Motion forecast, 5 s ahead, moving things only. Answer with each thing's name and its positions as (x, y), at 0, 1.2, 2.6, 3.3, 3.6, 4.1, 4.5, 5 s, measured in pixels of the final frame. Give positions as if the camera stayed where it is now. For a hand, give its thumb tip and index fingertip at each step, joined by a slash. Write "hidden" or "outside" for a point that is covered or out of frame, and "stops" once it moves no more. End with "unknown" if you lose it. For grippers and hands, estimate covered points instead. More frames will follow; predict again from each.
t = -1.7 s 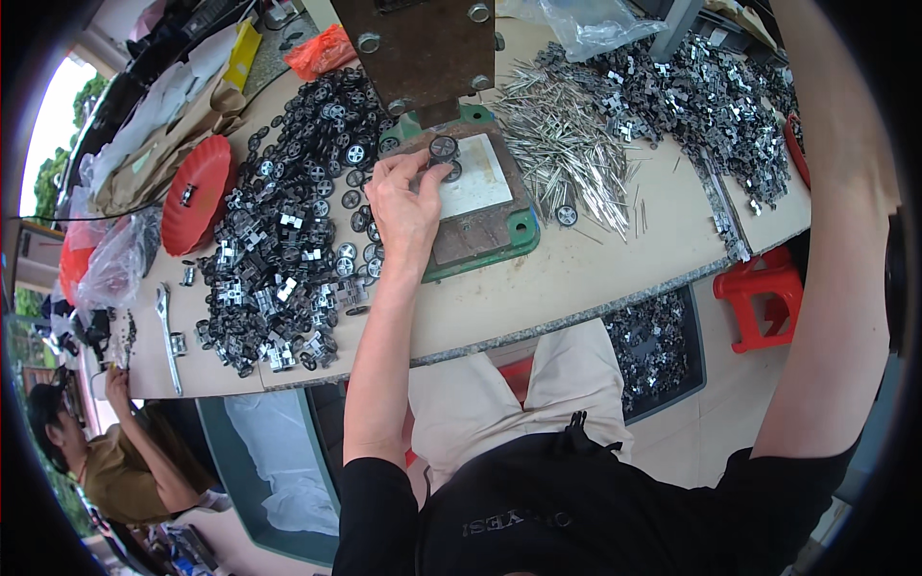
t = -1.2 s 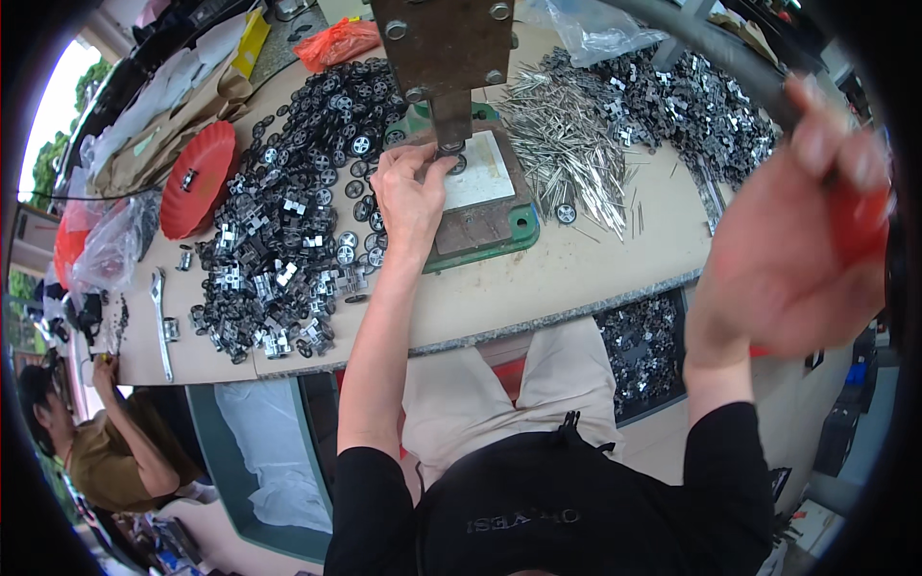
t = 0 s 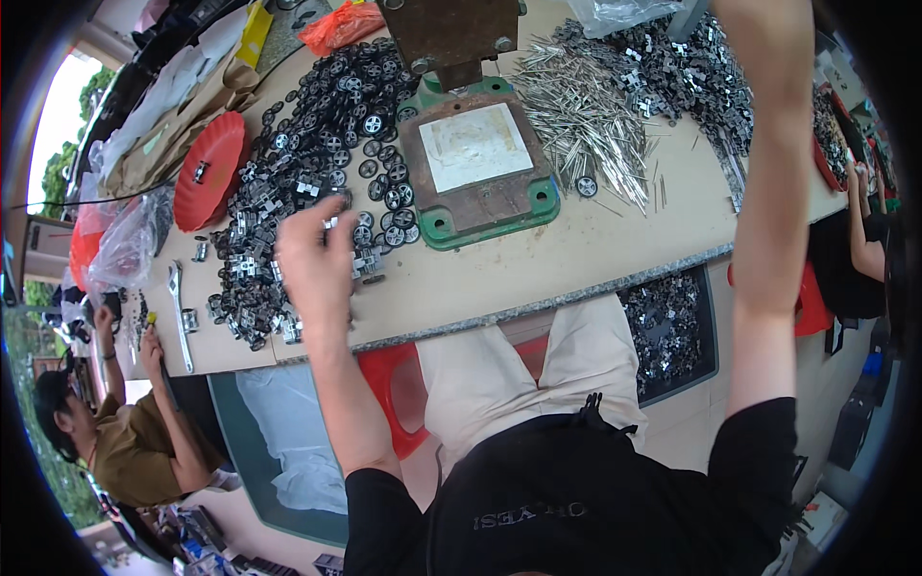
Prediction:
toy chassis with two wheels: (331, 225) hidden (364, 266) stops
black toy wheel with silver spokes: hidden (373, 224) (516, 258) (515, 262) (515, 263) (513, 264) (522, 256) (527, 257)
thin metal axle pin: hidden hidden (531, 249) (533, 257) (535, 258) (530, 262) (541, 246) (550, 245)
black and chrome toy chassis: hidden hidden hidden hidden hidden (634, 104) (611, 171) (579, 223)
left hand: (343, 219)/(324, 200) (389, 222)/(383, 194) (501, 269)/(511, 237) (498, 264)/(512, 237) (499, 264)/(510, 238) (496, 267)/(507, 239) (509, 260)/(516, 234) (518, 262)/(521, 236)

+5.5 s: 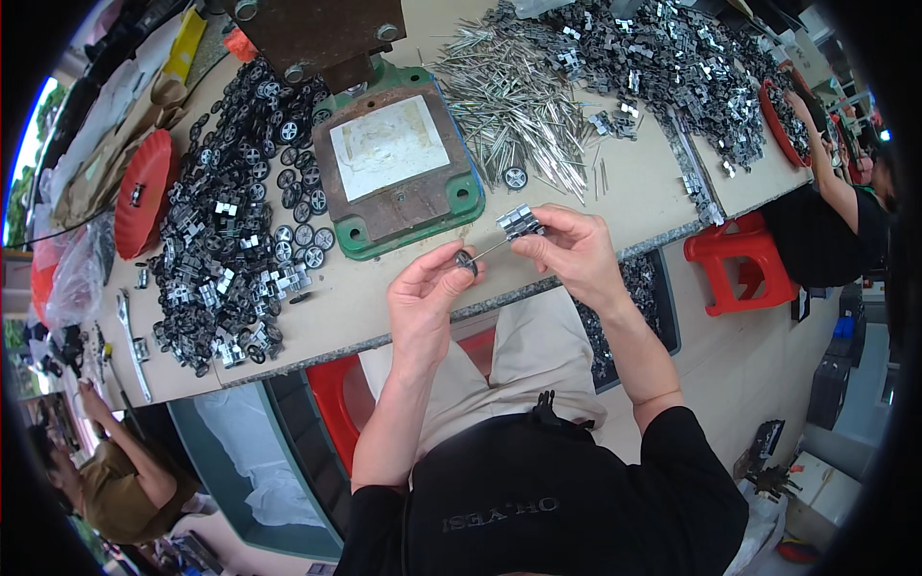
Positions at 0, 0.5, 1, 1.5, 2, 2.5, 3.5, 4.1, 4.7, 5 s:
black toy wheel with silver spokes: (467, 262) (480, 271) (472, 269) (475, 263) (481, 275) (482, 283) (469, 264) (464, 267) (457, 262) (450, 265)
thin metal axle pin: (488, 251) (499, 258) (493, 259) (492, 259) (496, 264) (496, 270) hidden hidden hidden (476, 258)
black and chrome toy chassis: (520, 223) (526, 231) (524, 237) (517, 238) (518, 241) (515, 242) (496, 247) (494, 252) (473, 253) (471, 255)
left hand: (461, 271)/(457, 241) (478, 279)/(471, 248) (478, 281)/(471, 251) (476, 274)/(469, 247) (479, 282)/(470, 252) (475, 284)/(467, 255) (453, 266)/(468, 244) (453, 270)/(463, 244) (449, 266)/(452, 239) (439, 267)/(450, 240)
right hand: (517, 247)/(512, 224) (523, 253)/(516, 238) (521, 252)/(519, 237) (510, 256)/(507, 245) (514, 264)/(508, 250) (513, 264)/(503, 259) (498, 268)/(512, 258) (503, 266)/(509, 254) (508, 258)/(499, 244) (520, 177)/(522, 162)

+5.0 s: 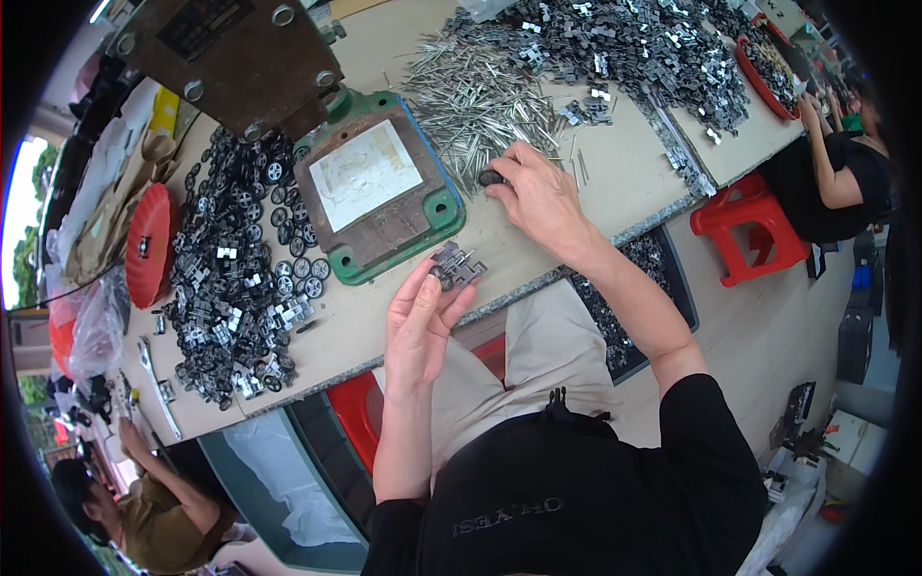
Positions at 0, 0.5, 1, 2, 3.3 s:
black toy wheel with silver spokes: (439, 278) (441, 277) (445, 282) (451, 280) (366, 163)
black and chrome toy chassis: (458, 266) (456, 264) (461, 270) (467, 265) (348, 160)
black toy wheel with silver spokes: (491, 179) (500, 246) (491, 247) (490, 245) (356, 142)
left hand: (429, 282)/(436, 254) (429, 281)/(438, 258) (432, 286)/(441, 260) (454, 284)/(449, 255) (361, 164)/(347, 154)
right hand: (497, 181)/(497, 166) (520, 250)/(512, 230) (507, 264)/(484, 239) (488, 261)/(482, 264) unknown

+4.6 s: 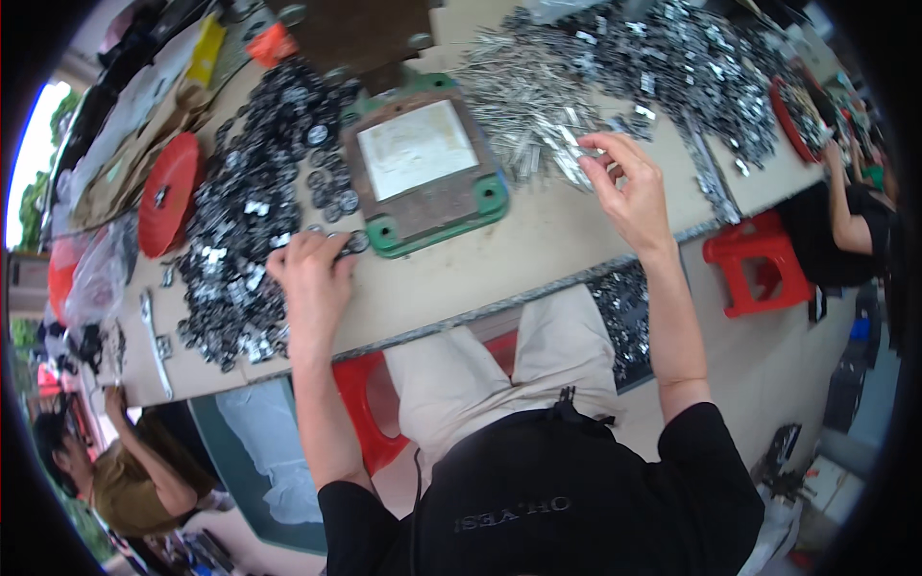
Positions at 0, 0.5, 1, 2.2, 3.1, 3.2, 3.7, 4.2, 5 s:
black and chrome toy chassis: (368, 229) (341, 276) stops
black toy wheel with silver spokes: (356, 242) (426, 273) (452, 274) (483, 265) (494, 267) (497, 268) (505, 267) (491, 278) (491, 270)
thin metal axle pin: hidden hidden hidden (503, 254) (509, 256) (513, 257) (524, 255) (512, 267) (517, 260)
black and chrome toy chassis: hidden (618, 124) (618, 124) (618, 124) (618, 124) (624, 127) (582, 186) (540, 223) (540, 231)
left hand: (346, 256)/(341, 237) (425, 276)/(426, 258) (463, 271)/(462, 247) (469, 270)/(487, 240) (478, 265)/(492, 244) (482, 265)/(494, 244) (494, 269)/(502, 246) (482, 280)/(489, 256) (495, 279)/(488, 253)
right hand: (587, 164)/(585, 144) (623, 174)/(631, 172) (589, 182)/(594, 177) (517, 246)/(513, 235) (605, 157)/(604, 140) (621, 131)/(628, 116) (600, 183)/(586, 165) (562, 223)/(553, 195) (551, 250)/(538, 233)

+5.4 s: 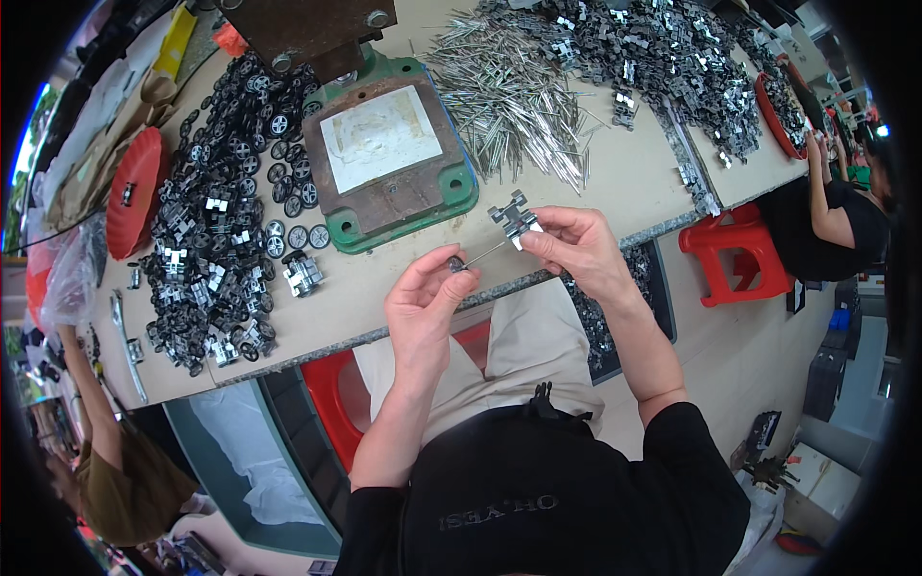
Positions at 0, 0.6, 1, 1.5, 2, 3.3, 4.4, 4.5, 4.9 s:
black toy wheel with silver spokes: (457, 264) (465, 270) (458, 270) (465, 274) (463, 263) (435, 282) hidden hidden hidden
black and chrome toy chassis: (514, 220) (508, 228) (502, 228) (510, 241) (480, 250) (447, 265) (387, 284) stops
handful of black toy wheels: hidden hidden hidden hidden hidden hidden (250, 111) (250, 109) (223, 107)
left hand: (464, 275)/(454, 246) (469, 281)/(457, 249) (467, 282)/(454, 250) (473, 289)/(458, 256) (466, 281)/(454, 248) (426, 287)/(424, 256) (382, 303)/(379, 273) stops
right hand: (525, 239)/(512, 226) (516, 246)/(508, 232) (511, 247)/(509, 234) (516, 254)/(512, 240) (490, 270)/(484, 256) (542, 135)/(542, 118) (253, 136)/(245, 113) (252, 129)/(245, 110) (237, 120)/(225, 106)

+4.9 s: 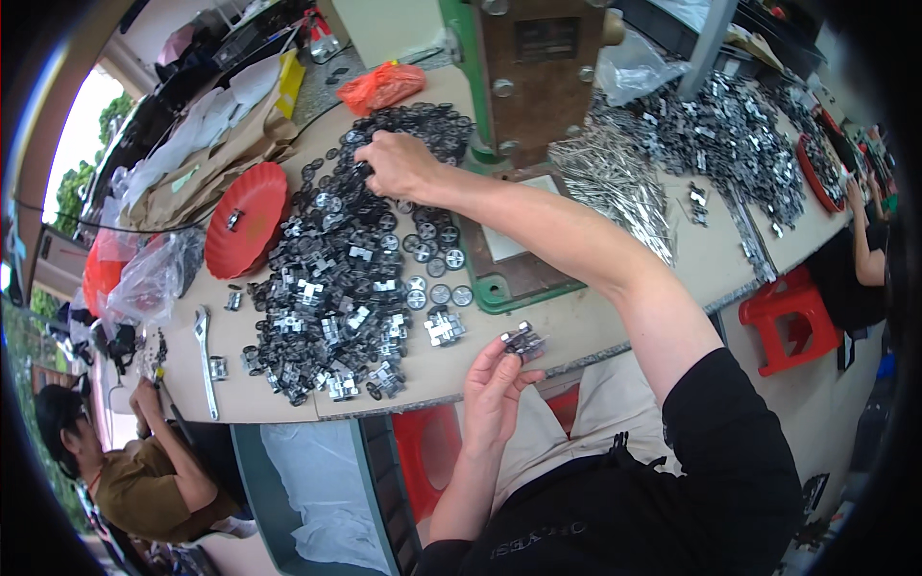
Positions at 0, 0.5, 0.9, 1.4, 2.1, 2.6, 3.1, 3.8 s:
black toy wheel with silver spokes: hidden hidden hidden hidden (560, 352) (566, 350) (566, 350) (581, 347)
black and chrome toy chassis: (523, 340) hidden hidden hidden (571, 341) (577, 339) (578, 337) (597, 339)
handful of black toy wheels: (367, 163) (651, 221) (663, 214) (665, 223) (672, 226) stops
black toy wheel with silver spokes: hidden hidden hidden hidden hidden (666, 279) (641, 308) (625, 335)
right hand: (374, 178)/(361, 162) (649, 231)/(642, 210) (659, 220)/(661, 203) (653, 225)/(654, 212) (661, 268)/(662, 250) (665, 288)/(668, 272) (644, 318)/(636, 296) (631, 350)/(616, 319)

